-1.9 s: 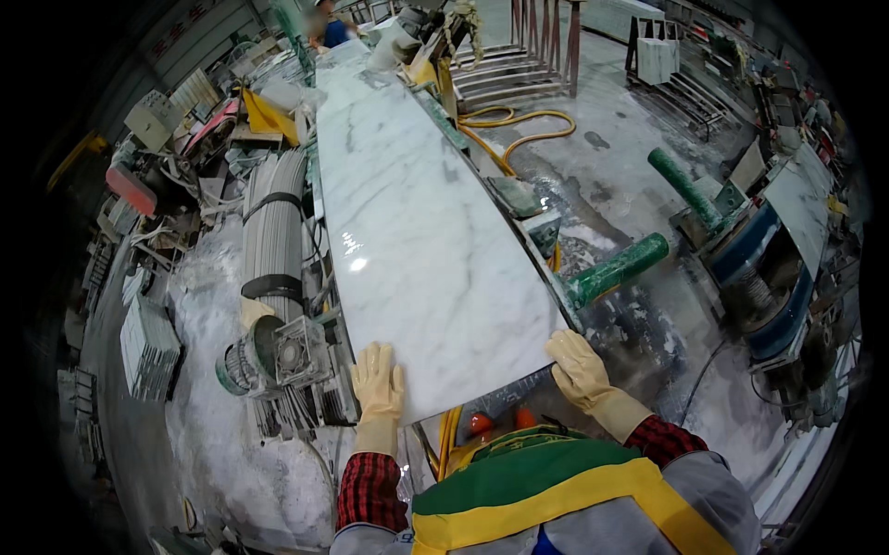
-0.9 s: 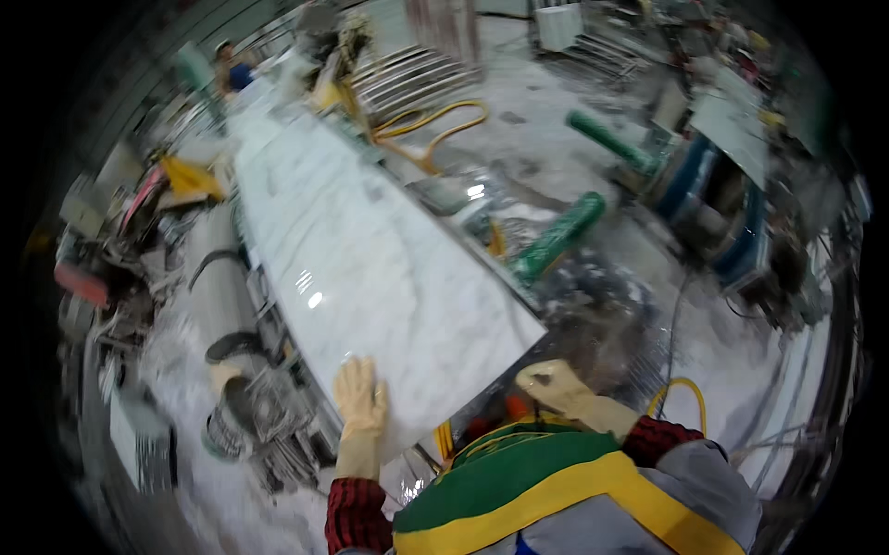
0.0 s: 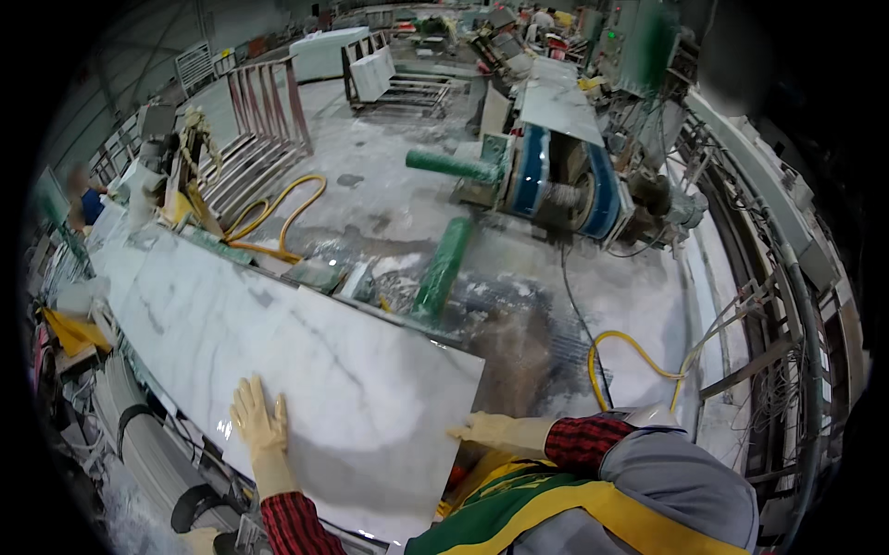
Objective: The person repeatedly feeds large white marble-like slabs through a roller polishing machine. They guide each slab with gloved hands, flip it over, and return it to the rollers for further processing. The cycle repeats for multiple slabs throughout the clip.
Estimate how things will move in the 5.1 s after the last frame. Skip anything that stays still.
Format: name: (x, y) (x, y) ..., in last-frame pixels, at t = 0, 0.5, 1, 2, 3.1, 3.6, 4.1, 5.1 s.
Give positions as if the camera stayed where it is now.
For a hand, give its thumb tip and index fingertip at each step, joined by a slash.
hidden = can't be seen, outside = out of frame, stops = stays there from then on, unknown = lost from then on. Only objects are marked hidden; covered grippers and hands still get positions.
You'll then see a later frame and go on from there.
white marble slab with a long grey vein: (361, 420) (354, 405) (439, 326) (599, 184) (574, 144) (577, 122) (572, 115) (574, 107)
left hand: (279, 399)/(253, 380) (258, 390)/(231, 398) (280, 408)/(274, 426) (484, 220)/(477, 236) (503, 201)/(503, 213) (510, 190)/(514, 199) (527, 181)/(531, 195) (530, 171)/(535, 184)
right hand: (448, 433)/(465, 434) (441, 432)/(433, 435) (498, 358)/(495, 346) (607, 234)/(612, 244) (609, 255)/(599, 264) (604, 216)/(597, 223) (595, 206)/(588, 215) (590, 192)/(586, 199)

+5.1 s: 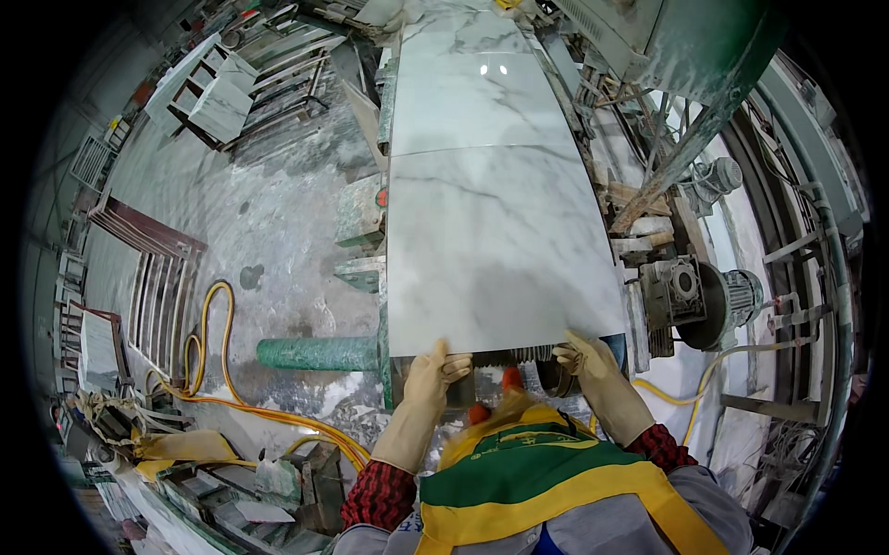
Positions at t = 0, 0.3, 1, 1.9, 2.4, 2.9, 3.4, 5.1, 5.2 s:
white marble slab with a long grey vein: (500, 243) (502, 236) (493, 231) (482, 206) (479, 182) (471, 140) stops
left hand: (441, 337)/(459, 349) (438, 337)/(455, 348) (448, 345)/(458, 372) (438, 488)/(453, 482) (502, 530)/(505, 521) outside outside outside outside
right hand: (569, 334)/(562, 335) (577, 341)/(561, 332) (584, 315)/(583, 336) (438, 306)/(420, 282) (525, 271)/(503, 256) (544, 269)/(540, 255) (400, 536)/(384, 529) outside outside

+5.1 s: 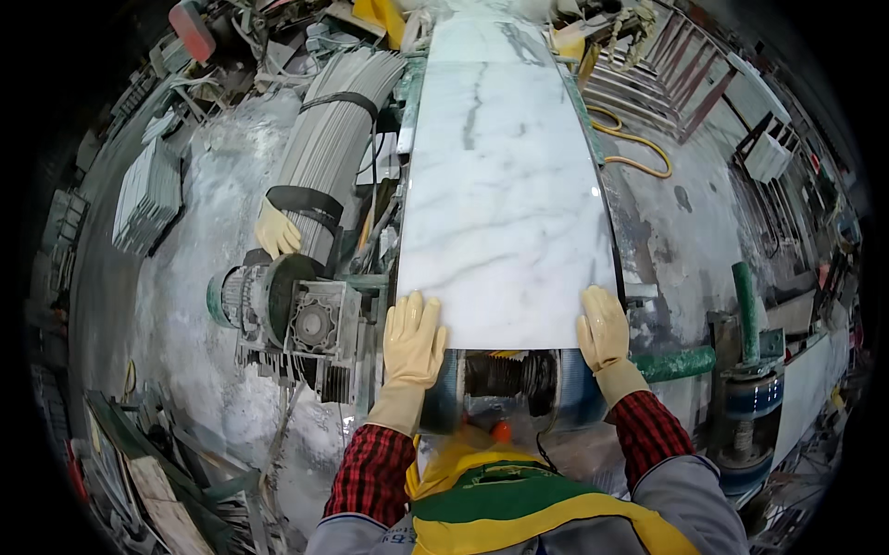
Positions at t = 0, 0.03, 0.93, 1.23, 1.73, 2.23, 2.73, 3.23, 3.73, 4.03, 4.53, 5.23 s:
white marble slab with grey veins and a dark patch: (503, 239) (502, 238) (504, 250) (502, 247) (497, 258) (497, 263) (502, 267) (502, 270) (503, 275) (504, 275) (505, 276) (507, 284)
right hand: (583, 317)/(586, 294) (583, 318)/(586, 295) (575, 323)/(581, 297) (567, 318)/(577, 287) (565, 305)/(574, 269) (569, 305)/(577, 270) (570, 308)/(579, 274) (571, 311)/(579, 277) (573, 314)/(581, 280) (575, 316)/(582, 283) (577, 318)/(583, 287) (577, 324)/(582, 291)

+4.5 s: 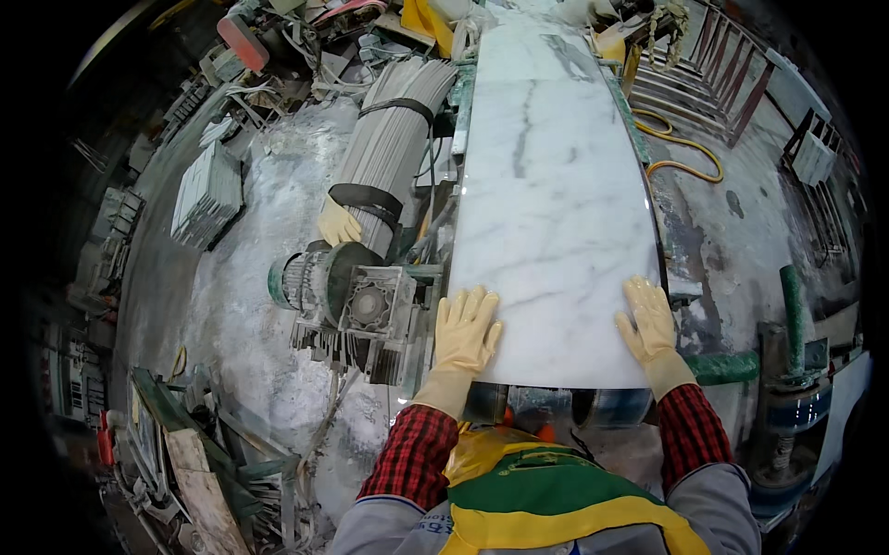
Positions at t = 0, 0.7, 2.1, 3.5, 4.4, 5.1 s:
white marble slab with grey veins and a dark patch: (556, 273) (558, 281) (561, 283) (556, 309) (551, 314) (551, 331)
left hand: (498, 325)/(492, 295) (497, 332)/(491, 301) (497, 337)/(492, 309) (501, 332)/(493, 299) (493, 335)/(488, 301) (488, 374)/(488, 338)
right hand: (624, 317)/(630, 285) (624, 323)/(630, 290) (627, 381)/(642, 356) (618, 313)/(632, 284) (613, 273)/(623, 249) (593, 401)/(610, 376)

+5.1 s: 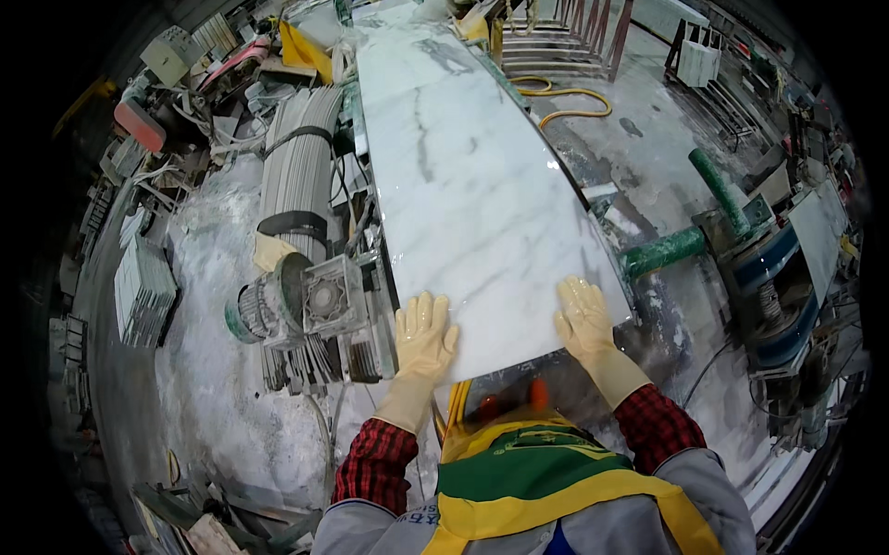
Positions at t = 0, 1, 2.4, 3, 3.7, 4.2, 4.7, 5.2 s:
white marble slab with grey veins and a dark patch: (493, 266) (497, 276) (527, 296) (624, 268) (742, 324) (758, 309) (764, 301) (776, 292)
left hand: (453, 329)/(441, 296) (452, 314)/(440, 285) (480, 222)/(451, 206) (509, 236)/(483, 250) (696, 257)/(685, 269) (733, 247)/(720, 255) (740, 247)/(725, 248) (744, 253)/(738, 259)
right hand: (559, 314)/(563, 284) (554, 338)/(544, 336) (550, 384)/(541, 381) (662, 361)/(661, 348) (771, 366)/(768, 366) (778, 360)/(780, 359) (779, 369)/(767, 368) (765, 381)/(761, 381)

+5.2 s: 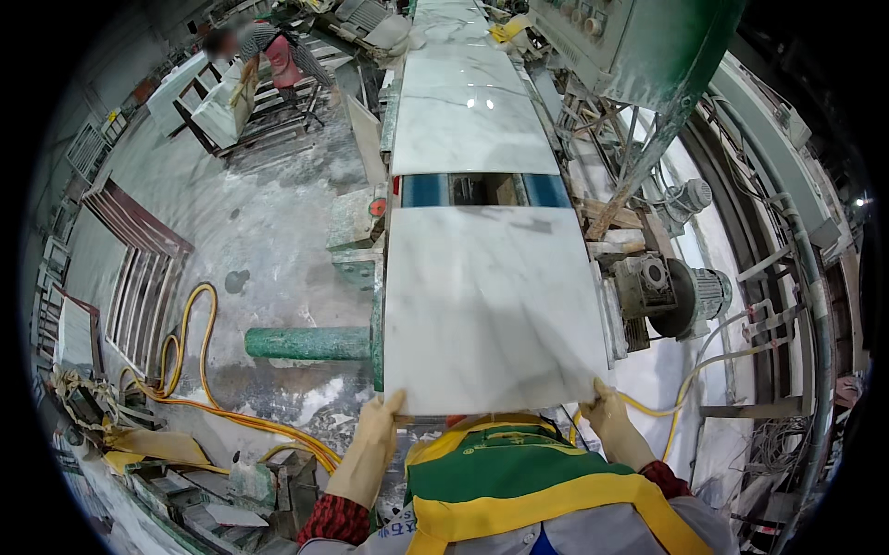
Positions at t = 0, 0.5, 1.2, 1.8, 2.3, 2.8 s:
white marble slab with grey veins and a dark patch: (490, 305) (489, 289) (483, 255) (482, 245) (472, 229) (478, 235)
left hand: (401, 390)/(407, 394) (403, 386)/(421, 401) (400, 342)/(410, 362) (395, 336)/(402, 355) (398, 380)/(415, 409) (421, 532)/(442, 526)
right hand: (593, 384)/(588, 384) (585, 365)/(574, 371) (577, 328)/(561, 352) (572, 322)/(558, 346) (524, 320)/(525, 309) (475, 306)/(460, 283)

